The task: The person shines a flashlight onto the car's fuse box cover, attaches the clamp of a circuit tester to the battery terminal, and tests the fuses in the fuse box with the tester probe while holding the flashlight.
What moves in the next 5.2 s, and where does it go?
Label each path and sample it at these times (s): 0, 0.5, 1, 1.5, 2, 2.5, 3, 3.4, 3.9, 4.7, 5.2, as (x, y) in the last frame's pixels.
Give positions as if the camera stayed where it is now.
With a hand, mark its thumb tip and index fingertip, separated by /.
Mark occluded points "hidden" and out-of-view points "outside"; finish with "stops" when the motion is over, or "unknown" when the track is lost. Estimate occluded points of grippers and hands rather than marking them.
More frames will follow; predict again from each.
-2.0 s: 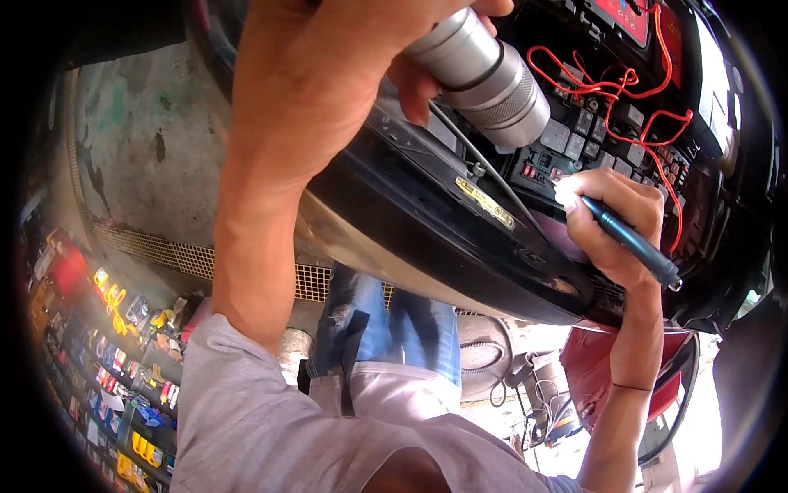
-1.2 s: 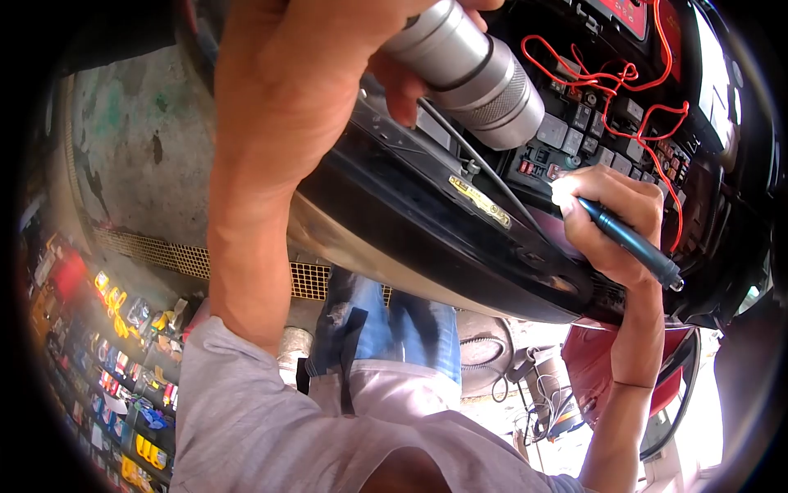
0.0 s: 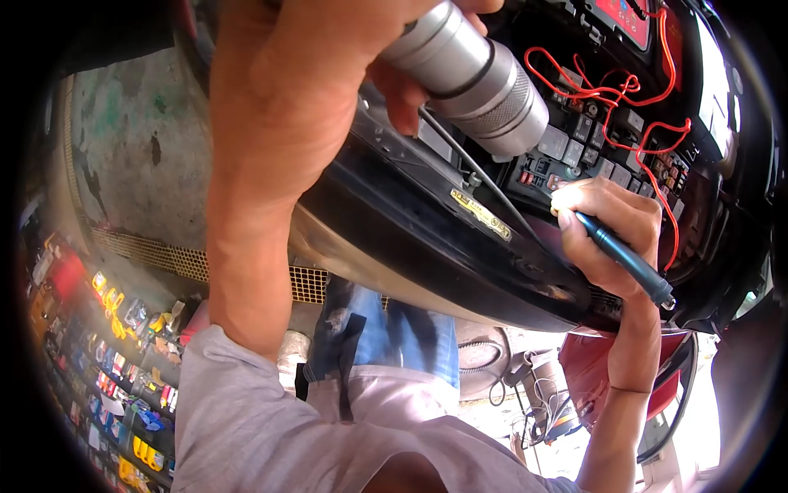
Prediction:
silver flashlight: (433, 43) outside outside (359, 14) (361, 13) (358, 18) (322, 10) (350, 4) hidden hidden hidden
blue circuit tester pen with red lead: (616, 250) (610, 251) (620, 238) (617, 239) (616, 240) (612, 247) (607, 252) (604, 253) (741, 301) (740, 193) (747, 200)
right hand: (571, 217)/(568, 205) (576, 220)/(571, 208) (573, 203)/(573, 195) (573, 209)/(569, 200) (570, 206)/(568, 196) (568, 213)/(568, 204) (569, 214)/(564, 203) (565, 219)/(562, 209) (722, 265)/(715, 260) (738, 162)/(725, 154) (741, 159)/(731, 162)

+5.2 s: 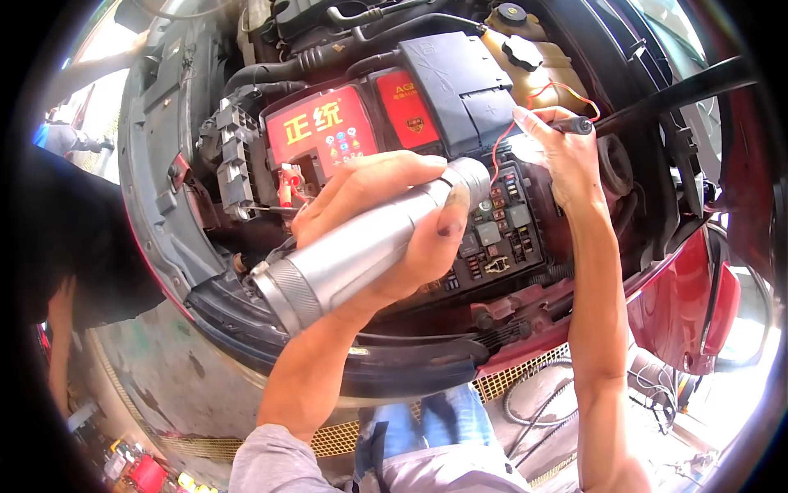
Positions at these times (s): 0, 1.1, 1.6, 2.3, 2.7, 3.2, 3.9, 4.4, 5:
silver flashlight: (369, 244) (479, 277) (477, 293) (457, 289) (462, 283) (499, 296) (491, 271) (570, 127) (548, 85)
blue circuit tester pen with red lead: (566, 126) (552, 153) (523, 97) (524, 90) (530, 83) (569, 132) (561, 177) (547, 205) (545, 222)
left hand: (449, 201)/(429, 167) (522, 254)/(511, 217) (522, 261)/(525, 235) (509, 257)/(508, 224) (507, 251)/(505, 220) (531, 269)/(527, 242) (530, 252)/(504, 198) (582, 139)/(573, 111) (556, 105)/(548, 93)
right hand: (520, 112)/(525, 121) (544, 138)/(527, 140) (501, 110)/(504, 119) (501, 102)/(511, 111) (508, 97)/(518, 100) (540, 119)/(529, 117) (565, 155)/(532, 148) (558, 169)/(543, 167) (571, 179)/(536, 161)

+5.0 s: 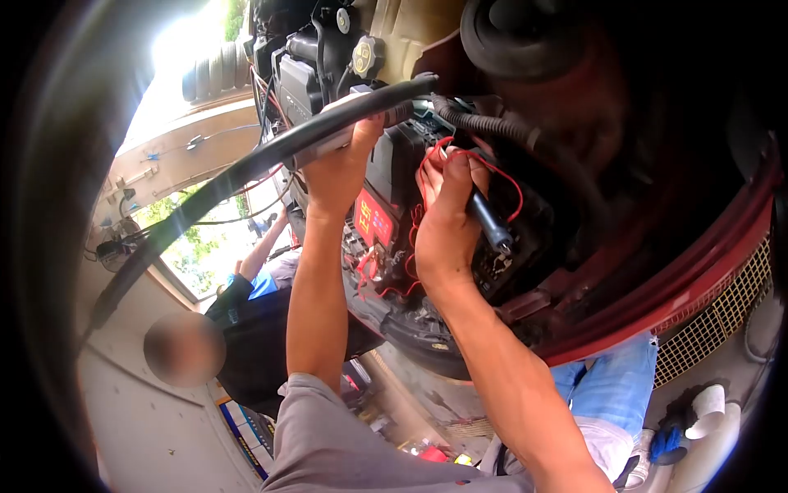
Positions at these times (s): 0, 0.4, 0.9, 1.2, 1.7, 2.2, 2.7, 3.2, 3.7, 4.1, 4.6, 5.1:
silver flashlight: (339, 133) (351, 113) (364, 99) (356, 110) (350, 108) (353, 109) (353, 112) (368, 122) (315, 281) (318, 312) (330, 331) (335, 334)
blue circuit tester pen with red lead: (483, 213) (488, 212) (487, 219) (490, 218) (453, 179) (443, 178) (438, 178) (462, 247) (495, 272) (252, 326) (372, 371) (251, 299)
left hand: (374, 113)/(370, 103) (401, 109)/(397, 88) (422, 110)/(418, 86) (399, 100)/(401, 84) (395, 91)/(392, 86) (396, 95)/(396, 92) (403, 101)/(400, 94) (407, 105)/(401, 92) (287, 289)/(302, 261) (302, 316)/(309, 295) (320, 323)/(321, 316) (326, 326)/(327, 322)
right hand: (459, 150)/(440, 151) (465, 156)/(442, 149) (451, 162)/(423, 156) (464, 155)/(444, 154) (426, 150)/(430, 151) (414, 146)/(421, 147) (417, 152)/(424, 149) (436, 209)/(455, 180) (487, 215)/(477, 245) (260, 317)/(286, 310) (357, 335)/(390, 360) (182, 293)/(241, 280)

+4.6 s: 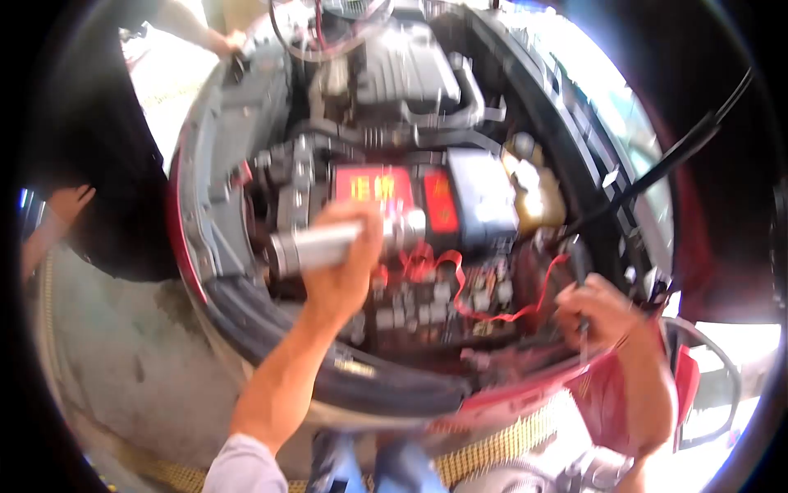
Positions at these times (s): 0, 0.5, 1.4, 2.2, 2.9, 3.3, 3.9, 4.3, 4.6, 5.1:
silver flashlight: (339, 243) (350, 258) (321, 222) (322, 228) (327, 232) (307, 227) stops
blue circuit tester pen with red lead: (582, 323) (611, 233) (460, 266) (563, 243) (448, 275) (454, 267) (456, 270) (456, 271) (455, 273) (456, 265)
left hand: (374, 227)/(374, 219) (383, 240)/(381, 237) (353, 209)/(352, 207) (317, 212)/(323, 196) (309, 191)/(311, 185) (329, 225)/(331, 222) (333, 228)/(333, 226) (326, 227)/(327, 226) (325, 225)/(325, 226) (334, 222)/(335, 223)
right hand: (562, 299)/(573, 324) (647, 206)/(605, 213) (434, 263)/(426, 251) (584, 228)/(557, 217) (420, 273)/(414, 257) (418, 264)/(419, 270) (416, 268)/(420, 270) (415, 269)/(421, 271) (413, 271)/(420, 271) (413, 263)/(424, 270)

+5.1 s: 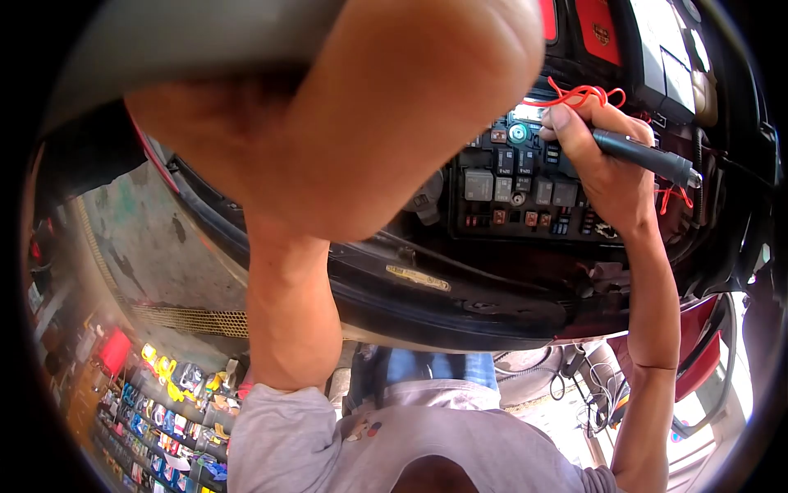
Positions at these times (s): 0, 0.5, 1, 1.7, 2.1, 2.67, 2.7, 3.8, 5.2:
silver flashlight: (283, 31) (290, 32) (282, 30) (298, 33) (279, 28) (337, 20) (337, 21) (332, 2) (343, 12)
blue circuit tester pen with red lead: (628, 150) (625, 148) (629, 148) (627, 151) (627, 146) (643, 130) (642, 130) (641, 121) (632, 118)
left hand: outside/(390, 3) (401, 2)/(397, 11) outside/(367, 9) outside/(389, 6) (380, 5)/(379, 16) (445, 17)/(433, 26) (445, 16)/(433, 25) outside outside/(433, 12)
right hand: (554, 112)/(563, 127) (555, 110)/(561, 124) (562, 110)/(569, 124) (559, 110)/(567, 122) (552, 138)/(556, 122) (585, 131)/(565, 119) (585, 136)/(563, 122) (569, 113)/(573, 112) (562, 111)/(571, 113)

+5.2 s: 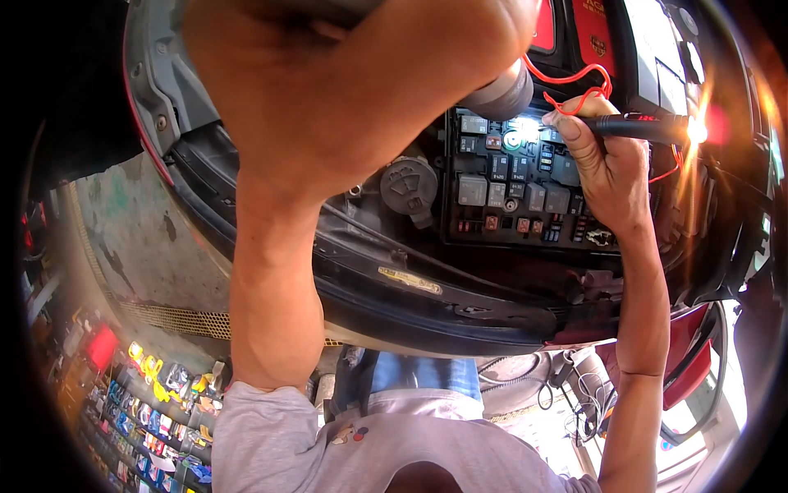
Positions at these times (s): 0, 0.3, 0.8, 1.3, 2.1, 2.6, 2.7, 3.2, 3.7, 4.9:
silver flashlight: (345, 10) (339, 9) (339, 12) (467, 72) (441, 35) (385, 27) (398, 36) (388, 34) (387, 37) (378, 29)
blue circuit tester pen with red lead: (625, 126) (626, 134) (620, 138) (628, 132) (639, 136) (641, 145) (642, 143) (637, 141) (637, 142) (640, 136)
left hand: outside/(432, 13) outside outside outside outside (520, 6)/(491, 16) (523, 24)/(495, 31) (518, 39)/(493, 56) (514, 43)/(491, 69) (530, 3)/(492, 65)
right hand: (556, 118)/(564, 120) (550, 129)/(559, 125) (547, 134)/(555, 128) (551, 127)/(562, 127) (563, 132)/(571, 133) (568, 149)/(573, 143) (569, 150)/(574, 143) (567, 151)/(571, 142) (564, 151)/(570, 141) (569, 145)/(570, 134)

